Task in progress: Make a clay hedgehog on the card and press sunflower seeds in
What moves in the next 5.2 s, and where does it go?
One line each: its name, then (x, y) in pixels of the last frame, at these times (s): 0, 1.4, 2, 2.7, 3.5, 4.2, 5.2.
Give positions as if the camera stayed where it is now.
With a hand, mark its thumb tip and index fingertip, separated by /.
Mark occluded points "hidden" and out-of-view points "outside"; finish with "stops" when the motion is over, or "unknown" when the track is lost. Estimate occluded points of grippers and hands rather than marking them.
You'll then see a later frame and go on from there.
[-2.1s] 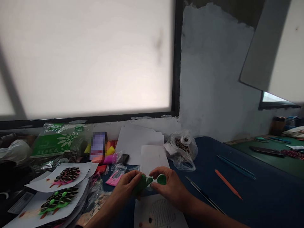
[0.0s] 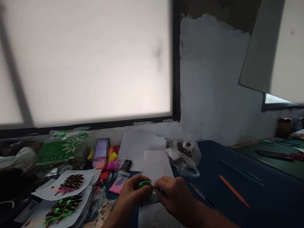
green clay piece: hidden (166, 198) (162, 188) (159, 190) (158, 185) (157, 189) (157, 190)
clear packet of green clay: (145, 188) (123, 181) stops
left hand: (154, 184)/(149, 183) (155, 183)/(155, 185) (153, 183)/(151, 184) (162, 188)/(164, 196) (155, 180)/(154, 178) (159, 185)/(160, 191) (162, 198)/(158, 196)
right hand: (156, 189)/(152, 193) (154, 186)/(156, 185) (159, 186)/(157, 177) (154, 186)/(152, 180) (152, 187)/(154, 191) (153, 183)/(157, 187) (154, 184)/(158, 189)

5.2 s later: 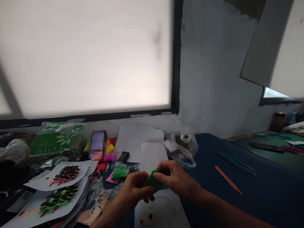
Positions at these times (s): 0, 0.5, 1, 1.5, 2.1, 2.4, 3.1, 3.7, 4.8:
green clay piece: (154, 181) (154, 182) (153, 178) (158, 186) (158, 187) (160, 189) (166, 205) (170, 210) (169, 187)
left hand: (159, 188)/(155, 186) (155, 175)/(156, 185) (155, 185)/(154, 182) (158, 176)/(157, 188) (160, 192)/(158, 190) (159, 190)/(159, 185) (173, 208)/(163, 202) (169, 217)/(171, 218) (166, 184)/(163, 185)
right hand: (151, 175)/(155, 179) (152, 166)/(154, 176) (157, 168)/(160, 181) (161, 187)/(162, 193) (164, 185)/(164, 195) (165, 183)/(165, 195) (161, 191)/(165, 197) (160, 191)/(166, 200) (164, 184)/(167, 190)

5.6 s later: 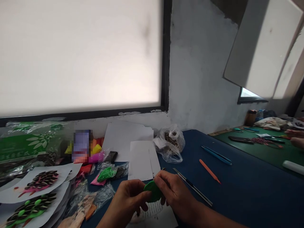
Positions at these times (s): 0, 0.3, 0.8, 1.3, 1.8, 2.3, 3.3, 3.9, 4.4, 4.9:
green clay piece: (153, 191) (153, 198) (150, 195) (145, 190) (147, 186) (149, 189) (149, 195) (148, 195) (148, 196) (148, 185)
left hand: (157, 189)/(150, 196) (155, 186)/(153, 191) (151, 183)/(151, 188) (148, 179)/(147, 187) (151, 191)/(149, 185) (151, 194)/(150, 178) (153, 193)/(148, 194) (152, 186)/(148, 193) (148, 179)/(148, 186) (150, 193)/(147, 186)
right hand: (152, 176)/(157, 191) (152, 177)/(156, 190) (152, 176)/(156, 191) (150, 182)/(154, 194) (148, 186)/(153, 192) (151, 179)/(149, 187) (152, 185)/(144, 185) (152, 184)/(147, 183) (150, 185)/(146, 188) (147, 189)/(151, 194)

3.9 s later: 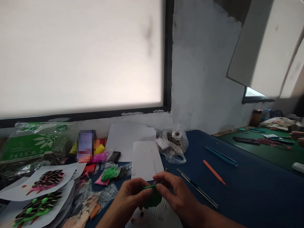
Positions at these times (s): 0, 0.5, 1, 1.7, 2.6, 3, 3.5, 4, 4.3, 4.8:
green clay piece: (152, 196) (151, 197) (152, 186) (151, 186) (152, 190) (154, 189) (153, 187) (155, 186) (156, 195) (155, 201)
left hand: (156, 187)/(152, 194) (152, 180)/(152, 187) (154, 194)/(150, 187) (155, 194)/(151, 191) (153, 188)/(154, 183) (155, 192)/(149, 191) (153, 187)/(149, 184) (152, 186)/(148, 180) (136, 193)/(141, 188) (129, 209)/(142, 194)
right hand: (155, 185)/(150, 184) (154, 186)/(150, 189) (151, 190)/(155, 196) (151, 196)/(154, 197) (153, 181)/(158, 193) (152, 192)/(157, 194) (154, 180)/(157, 190) (155, 182)/(159, 186) (155, 188)/(157, 190) (155, 193)/(156, 196)

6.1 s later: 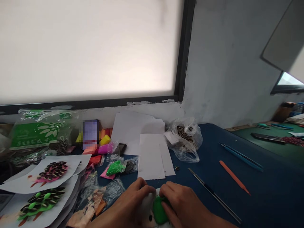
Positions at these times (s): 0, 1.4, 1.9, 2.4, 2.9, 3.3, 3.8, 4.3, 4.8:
left hand: outside/(159, 196) outside/(159, 193) outside/(158, 192) outside/(161, 188) outside/(161, 189) outside/(160, 190) outside/(163, 193) outside/(162, 192) outside/(161, 195)
right hand: (164, 205)/(161, 205) outside/(154, 222) outside/(156, 213) (176, 205)/(166, 201) (173, 211)/(164, 201) (178, 204)/(172, 202) (176, 212)/(171, 207) (168, 224)/(169, 210) (165, 222)/(165, 204)

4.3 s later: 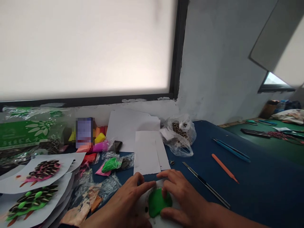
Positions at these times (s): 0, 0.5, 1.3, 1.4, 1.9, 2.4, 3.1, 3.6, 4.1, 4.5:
left hand: (143, 227)/(158, 186) (143, 227)/(157, 188) (148, 227)/(158, 189) (148, 227)/(158, 188) outside/(153, 183) (149, 227)/(156, 185) outside/(155, 184) outside/(155, 187) outside/(155, 185) outside/(155, 188)
right hand: (163, 214)/(164, 202) (161, 213)/(161, 196) (153, 206)/(153, 177) (153, 204)/(153, 176) (161, 214)/(156, 204) (159, 218)/(150, 199) (158, 213)/(150, 193) (154, 216)/(148, 201) (154, 214)/(149, 201) (157, 223)/(152, 208)

